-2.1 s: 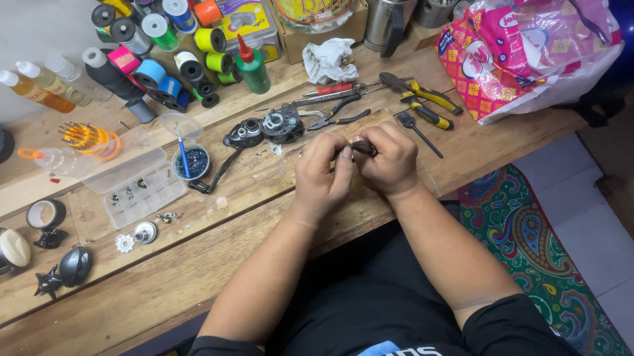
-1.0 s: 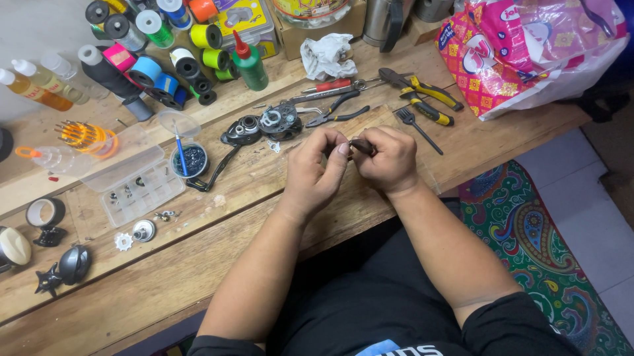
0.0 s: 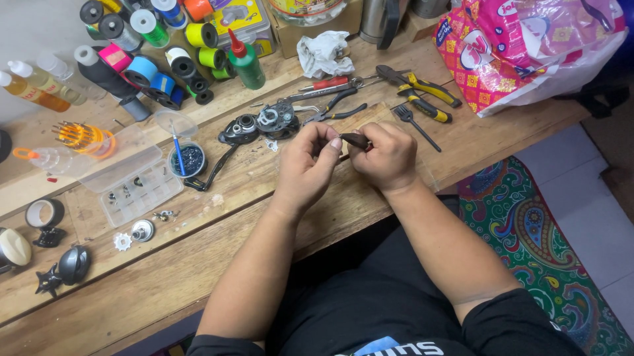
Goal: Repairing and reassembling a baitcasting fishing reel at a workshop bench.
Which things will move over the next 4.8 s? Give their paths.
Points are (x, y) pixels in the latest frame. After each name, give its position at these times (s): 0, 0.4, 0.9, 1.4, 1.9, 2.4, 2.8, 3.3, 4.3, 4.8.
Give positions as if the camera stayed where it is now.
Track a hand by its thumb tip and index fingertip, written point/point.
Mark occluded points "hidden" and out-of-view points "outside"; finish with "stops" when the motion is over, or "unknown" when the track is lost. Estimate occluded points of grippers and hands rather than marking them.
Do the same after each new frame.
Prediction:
red-handled needle-nose pliers: (362, 142) (383, 132) (416, 123) (423, 123) (396, 127) (383, 136) (378, 140) (370, 145) stops
black-handled pliers with yellow trim: (331, 111) (331, 111) (331, 111) (379, 93) (363, 101) (334, 105) (338, 111) (320, 127) (312, 133) (294, 135)
tiny metal wire spring: (340, 136) (368, 119) (402, 108) (410, 107) (377, 118) (359, 128) (351, 134) (343, 142) stops
left hand: (334, 140)/(336, 139) (332, 137)/(339, 130) (339, 108)/(345, 105) (344, 110)/(338, 100) (333, 112)/(329, 108) (313, 103)/(318, 110) (303, 108)/(315, 114) (271, 113)/(281, 137) (243, 97)/(267, 116) (227, 97)/(260, 114)
right hand: (354, 132)/(362, 141) (376, 123)/(376, 135) (409, 114)/(408, 122) (414, 113)/(412, 124) (388, 120)/(396, 130) (376, 132)/(387, 132) (371, 135)/(381, 136) (365, 140)/(374, 140) stops

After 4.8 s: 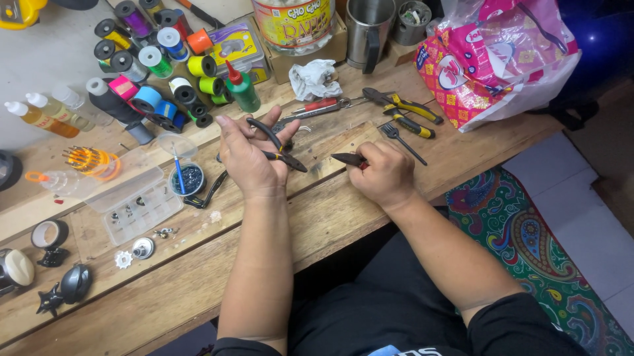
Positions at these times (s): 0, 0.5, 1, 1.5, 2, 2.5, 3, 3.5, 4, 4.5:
black-handled pliers with yellow trim: (274, 149) (281, 150) (289, 148) (291, 149) (292, 151) (288, 153) stops
tiny metal wire spring: (330, 156) (328, 158) (325, 162) stops
left hand: (218, 120)/(249, 135) (225, 119)/(258, 142) (226, 127)/(260, 145) (229, 130)/(261, 148) (233, 131)/(262, 148) (228, 129)/(254, 139) (226, 131)/(251, 139) (236, 136)/(239, 123) stops

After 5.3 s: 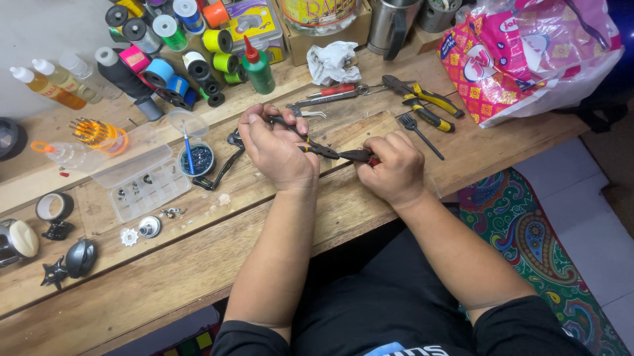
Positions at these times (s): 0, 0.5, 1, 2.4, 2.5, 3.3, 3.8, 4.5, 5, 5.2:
red-handled needle-nose pliers: (365, 156) (365, 156) (364, 158) (356, 168) (356, 168) (355, 172) (355, 172) (364, 135) (361, 134) (389, 130)
tiny metal wire spring: (339, 155) (339, 156) (339, 156) (332, 167) (331, 167) (328, 169) (326, 169) (328, 164) stops
left hand: (254, 116)/(259, 108) (254, 116)/(259, 108) (256, 117)/(259, 109) (248, 107)/(255, 101) (247, 108)/(255, 101) (246, 109)/(255, 102) (248, 107)/(256, 102) (243, 108)/(248, 103) (243, 109)/(248, 105) (249, 109)/(256, 102)
right hand: (360, 152)/(367, 149) (359, 152)/(367, 149) (357, 152)/(368, 154) (358, 174)/(363, 172) (358, 177)/(366, 174) (354, 183)/(362, 183) (351, 182)/(362, 185) (363, 145)/(372, 125) (357, 140)/(360, 126) (325, 151)/(317, 148)

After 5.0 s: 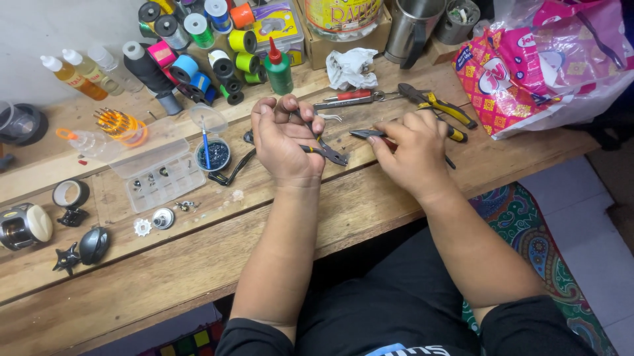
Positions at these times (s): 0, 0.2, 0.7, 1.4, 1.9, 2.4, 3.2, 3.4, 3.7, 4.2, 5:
red-handled needle-nose pliers: (377, 136) (392, 140) stops
black-handled pliers with yellow trim: (316, 144) (319, 142) (312, 140) (331, 118) (331, 117) (330, 119) (331, 123) (332, 122) (336, 123) (322, 127) (324, 143)
tiny metal wire spring: (346, 163) (342, 163) (333, 161) (320, 160) (322, 158) (321, 159) (318, 162) (318, 161) (318, 159) (285, 145) (284, 150)
left hand: (265, 106)/(270, 102) (270, 106)/(278, 100) (277, 99)/(293, 99) (320, 170)/(318, 150) (321, 161)/(321, 154) (320, 160)/(320, 154) (316, 160)/(312, 155) (320, 162)/(313, 161) (314, 161)/(313, 158) (277, 144)/(279, 143) (274, 154)/(276, 151)
right hand: (372, 143)/(376, 129) (341, 152)/(334, 148) (310, 156)/(310, 143) (331, 116)/(318, 98) (334, 115)/(320, 97) (333, 114)/(320, 100) (339, 121)/(325, 83) (339, 118)/(323, 84) (337, 114)/(325, 86) (324, 122)/(336, 101) (322, 151)/(306, 135)

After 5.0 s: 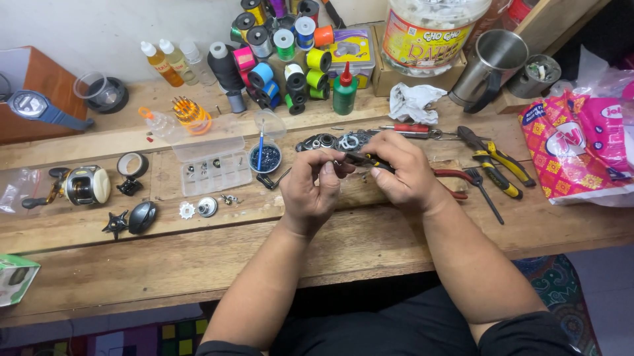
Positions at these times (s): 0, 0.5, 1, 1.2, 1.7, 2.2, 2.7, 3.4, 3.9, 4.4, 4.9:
black-handled pliers with yellow trim: (374, 162) (376, 163) (374, 169) (376, 169) (379, 172) (382, 168) (381, 166) (375, 170) stops
left hand: (330, 163)/(331, 161) (330, 166)/(334, 164) (331, 166)/(334, 165) (332, 166)/(335, 166) (340, 167)/(345, 166) (344, 163)/(349, 168) (341, 161)/(347, 166) (337, 161)/(341, 159) (332, 159)/(337, 160) (329, 161)/(337, 161) (334, 156)/(340, 157)
right hand: (371, 170)/(359, 152) (364, 162)/(358, 145) (366, 163)/(361, 149) (367, 162)/(362, 153) (363, 170)/(364, 164) (364, 166)/(365, 159) (364, 167)/(366, 159) (356, 171)/(355, 169) (353, 175)/(351, 177) (352, 183)/(356, 191) (361, 175)/(351, 173)

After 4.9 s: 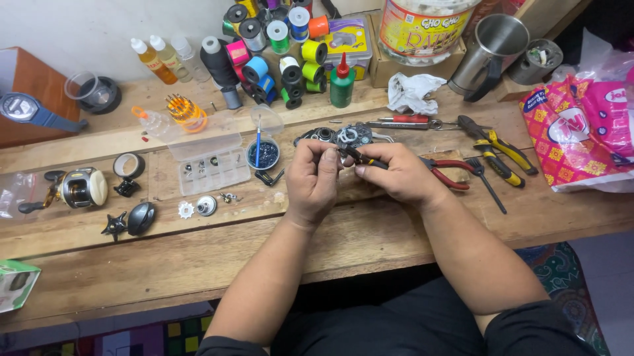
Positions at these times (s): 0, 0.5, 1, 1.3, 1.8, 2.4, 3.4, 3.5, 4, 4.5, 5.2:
black-handled pliers with yellow trim: (367, 161) (388, 150) (395, 148) (392, 149) (405, 128) (428, 123) (445, 137) stops
tiny metal wire spring: (339, 150) (357, 154) (364, 156) (362, 154) (358, 154) (357, 153) (357, 154) (366, 143) (375, 131) hidden hidden
left hand: (329, 148)/(335, 149) (347, 156)/(351, 156) (362, 161)/(362, 152) (364, 162)/(363, 155) (353, 154)/(356, 152) (349, 152)/(354, 152) (349, 159)/(351, 154) (344, 153)/(346, 144) (351, 150)/(339, 114) (356, 154)/(340, 111) (359, 150)/(331, 120)
right hand: (357, 166)/(346, 165) (362, 154)/(363, 143) (363, 145)/(361, 144) (362, 147)/(361, 146) (396, 134)/(395, 120) (421, 132)/(426, 118) (360, 151)/(362, 150) (372, 141)/(374, 139) (379, 130)/(380, 128) (375, 132)/(377, 129) (371, 133)/(373, 129)

